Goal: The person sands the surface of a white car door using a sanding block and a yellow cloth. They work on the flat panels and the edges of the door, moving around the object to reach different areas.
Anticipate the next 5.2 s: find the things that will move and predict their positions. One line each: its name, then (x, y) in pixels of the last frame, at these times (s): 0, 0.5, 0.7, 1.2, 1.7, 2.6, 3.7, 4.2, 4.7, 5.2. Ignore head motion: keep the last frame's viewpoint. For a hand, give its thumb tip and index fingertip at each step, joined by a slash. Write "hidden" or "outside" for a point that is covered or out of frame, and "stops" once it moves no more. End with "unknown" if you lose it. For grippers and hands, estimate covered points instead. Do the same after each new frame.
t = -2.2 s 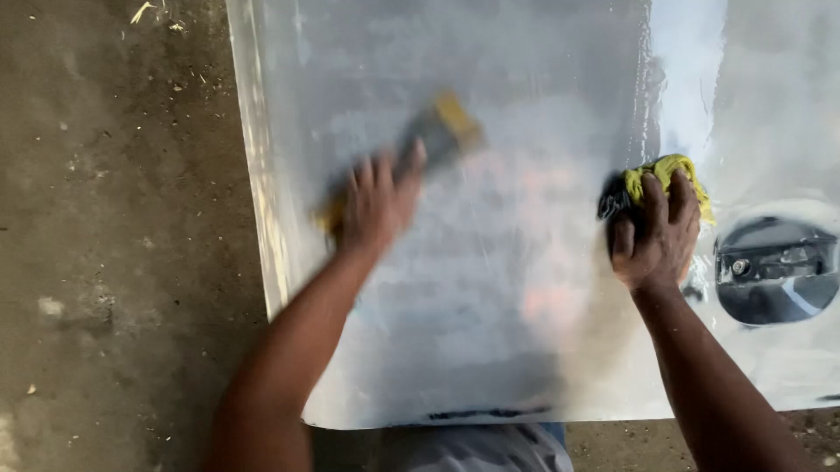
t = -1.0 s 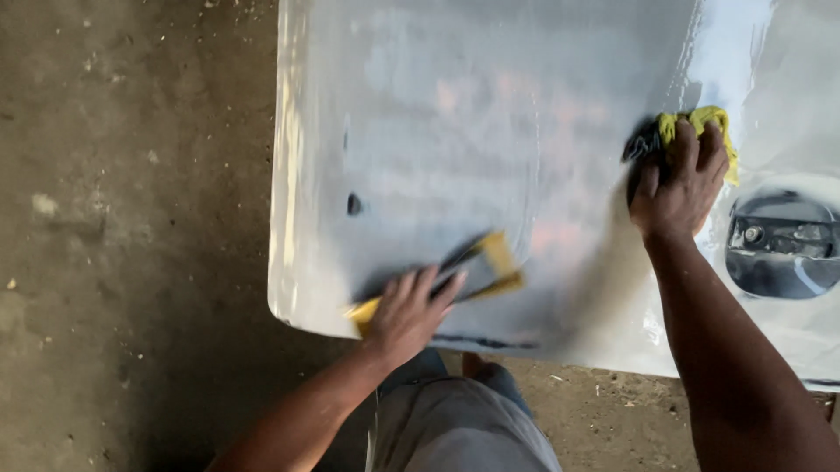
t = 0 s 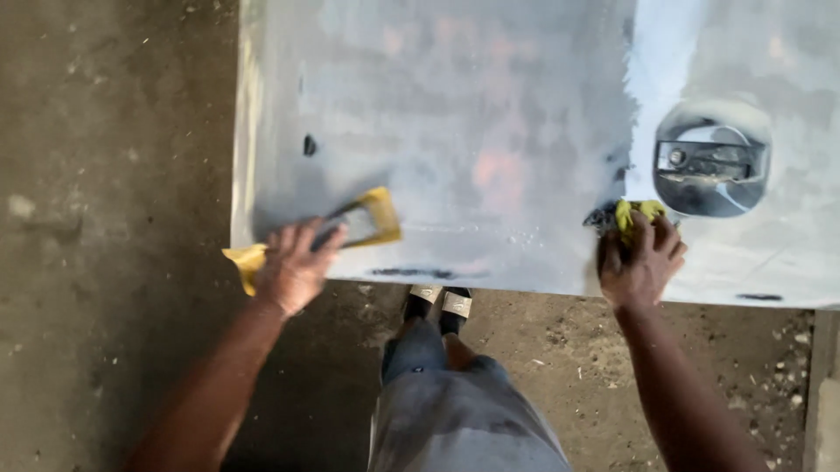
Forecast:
grey sanding block with yellow sandpaper: (315, 239) (385, 251) (360, 261) (368, 250) (352, 208) (563, 248) (789, 119) (733, 207) (712, 222) outside
yellow and black cloth: (627, 219) (659, 226) (660, 236) (626, 245) (443, 234) (693, 259) outside outside (838, 247) (794, 120)
left hand: (333, 257)/(347, 228) (405, 268)/(414, 239) (383, 276)/(391, 248) (397, 266)/(381, 238) (367, 228)/(368, 192) (560, 267)/(596, 247) (778, 151)/(829, 120) (730, 219)/(770, 198) (711, 230)/(753, 205) (736, 14)/outside
right hand: (606, 236)/(632, 212) (633, 239)/(664, 217) (629, 245)/(664, 224) (592, 251)/(619, 225) (436, 266)/(433, 234) (669, 263)/(697, 242) (814, 234)/outside (820, 235)/outside (808, 243)/outside (768, 128)/(804, 102)

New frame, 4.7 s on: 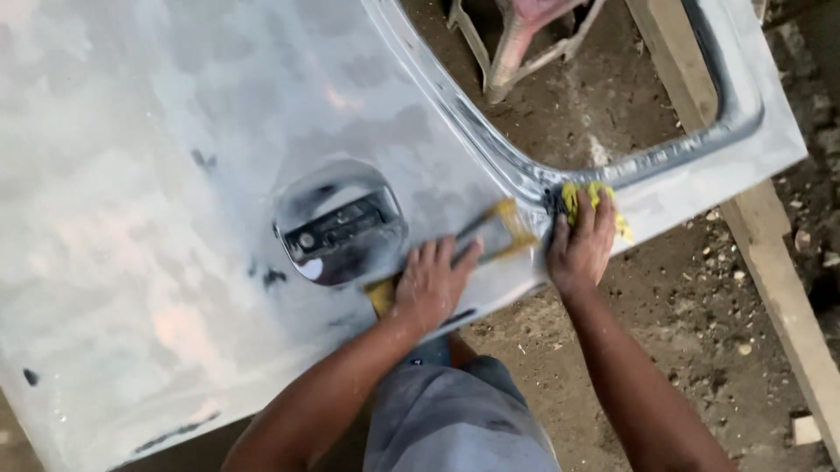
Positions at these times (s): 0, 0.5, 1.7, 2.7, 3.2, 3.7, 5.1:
grey sanding block with yellow sandpaper: (449, 258) (319, 91) (236, 34) (339, 164) (246, 26) (262, 17) hidden
yellow and black cloth: (584, 205) (435, 152) (427, 154) (429, 153) stops
left hand: (456, 263)/(471, 225) (343, 104)/(332, 70) (270, 2)/outside (352, 168)/(358, 124) (294, 7)/outside (296, 6)/outside unknown
right hand: (558, 216)/(579, 188) (421, 170)/(432, 134) (422, 170)/(429, 137) (424, 170)/(433, 138) stops

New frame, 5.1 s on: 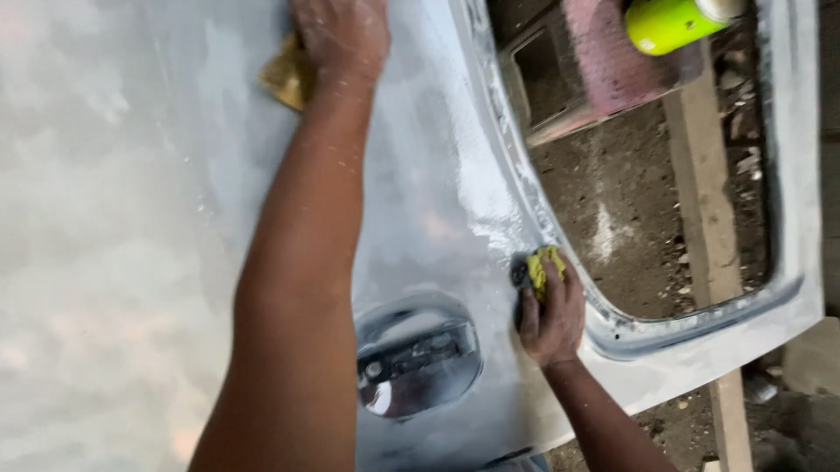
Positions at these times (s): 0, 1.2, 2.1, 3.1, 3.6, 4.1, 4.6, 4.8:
grey sanding block with yellow sandpaper: hidden (368, 85) (385, 99) (321, 196) (341, 274) (186, 98) (250, 128) (232, 111)
yellow and black cloth: (539, 271) (548, 271) (556, 275) (561, 273) (562, 263) (563, 256) (526, 190) (523, 186)
right hand: (530, 289)/(548, 255) (540, 291)/(556, 257) (546, 291)/(563, 255) (551, 292)/(569, 256) (551, 279)/(569, 244) (553, 273)/(571, 238) (514, 211)/(532, 169) (506, 209)/(525, 166)

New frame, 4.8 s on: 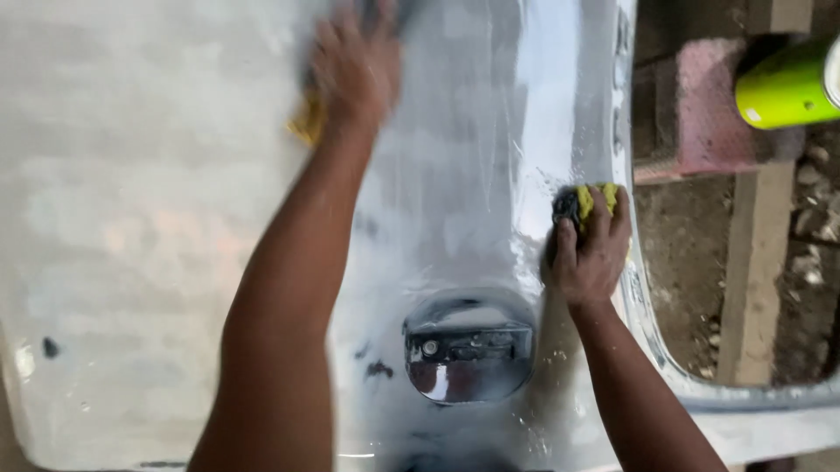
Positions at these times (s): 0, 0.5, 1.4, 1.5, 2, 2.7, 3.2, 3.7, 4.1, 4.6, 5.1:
grey sanding block with yellow sandpaper: (348, 63) (419, 127) (458, 83) (462, 161) (501, 98) (450, 72) (479, 246) (496, 294) (515, 100) (384, 139) (319, 373)
yellow and black cloth: (589, 205) (576, 212) (547, 286) (550, 291) (546, 274) (542, 291) (540, 309) (540, 328) (546, 315) (539, 285) (348, 187)
left hand: (395, 60)/(385, 15) (442, 148)/(453, 100) (487, 100)/(488, 56) (483, 173)/(499, 135) (522, 107)/(530, 62) (476, 93)/(482, 41) (486, 258)/(525, 226) (505, 295)/(539, 267) (534, 135)/(547, 95) (415, 165)/(412, 117) (350, 388)/(327, 353)
right hand: (567, 221)/(596, 187) (562, 227)/(585, 193) (536, 313)/(542, 278) (534, 317)/(540, 282) (509, 288)/(533, 253) (524, 321)/(532, 281) (521, 337)/(535, 306) (523, 344)/(538, 315) (522, 348)/(533, 316) (508, 310)/(525, 256) (365, 216)/(349, 190)

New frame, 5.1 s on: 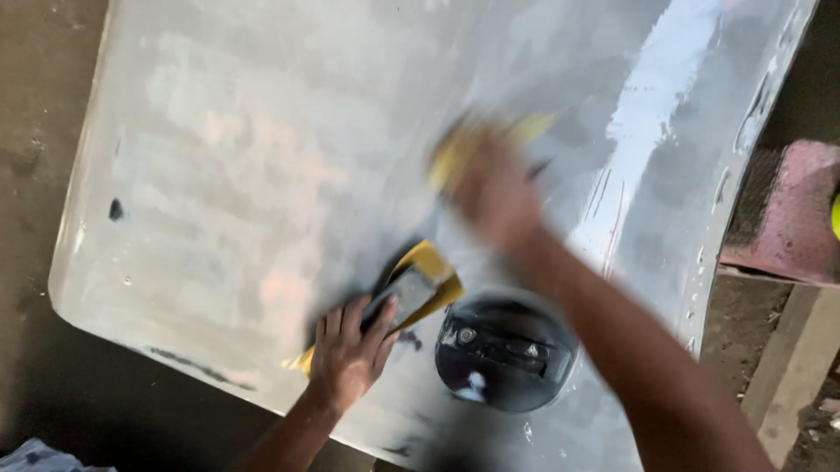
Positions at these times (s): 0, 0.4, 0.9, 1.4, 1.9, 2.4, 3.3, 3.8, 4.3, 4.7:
grey sanding block with yellow sandpaper: (378, 312) (373, 328) (381, 334) (520, 154) (463, 109) (592, 286) (555, 302) (551, 358) (593, 249) (593, 213)
yellow and black cloth: (475, 151) (609, 25) (565, 231) (626, 387) (627, 395) (628, 400) (635, 384) (644, 394) (642, 397) (640, 388)
left hand: (397, 339)/(396, 298) (392, 352)/(389, 312) (400, 358)/(401, 320) (534, 184)/(553, 136) (490, 133)/(490, 79) (604, 301)/(639, 268) (553, 320)/(597, 286) (557, 366)/(591, 333) (601, 266)/(630, 228) (606, 235)/(640, 194)
right hand: (476, 185)/(475, 154) (574, 46)/(586, 17) (561, 257)/(560, 229) (598, 400)/(621, 373) (596, 408)/(623, 383) (603, 417)/(627, 386) (612, 406)/(629, 379) (621, 413)/(639, 387) (620, 414)/(639, 385) (617, 408)/(636, 379)

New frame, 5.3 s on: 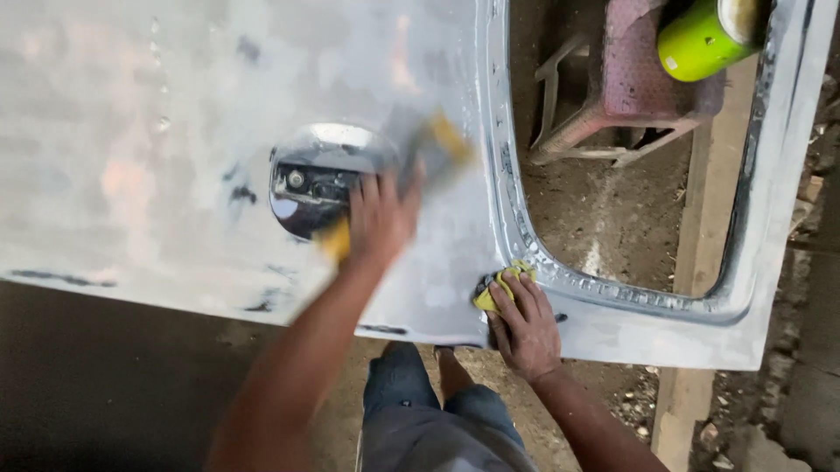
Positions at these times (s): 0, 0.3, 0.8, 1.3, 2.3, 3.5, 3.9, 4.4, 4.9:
grey sanding block with yellow sandpaper: (394, 189) (400, 194) (424, 125) (421, 243) (413, 161) (359, 334) (359, 348) (649, 370) (528, 320)
yellow and black cloth: (503, 288) (502, 292) (502, 286) (505, 288) (503, 301) (506, 346) (579, 374) (744, 367) (753, 362)
left hand: (412, 204)/(416, 163) (415, 199)/(412, 158) (444, 142)/(440, 99) (435, 255)/(445, 215) (434, 170)/(427, 129) (367, 356)/(384, 323) (376, 367)/(394, 338) (653, 388)/(687, 374) (534, 346)/(571, 319)
right hand: (492, 314)/(495, 283) (493, 315)/(495, 284) (492, 311)/(495, 281) (493, 313)/(498, 283) (492, 324)/(496, 295) (491, 363)/(502, 335) (563, 378)/(568, 357) (734, 379)/(755, 359) (739, 371)/(764, 350)

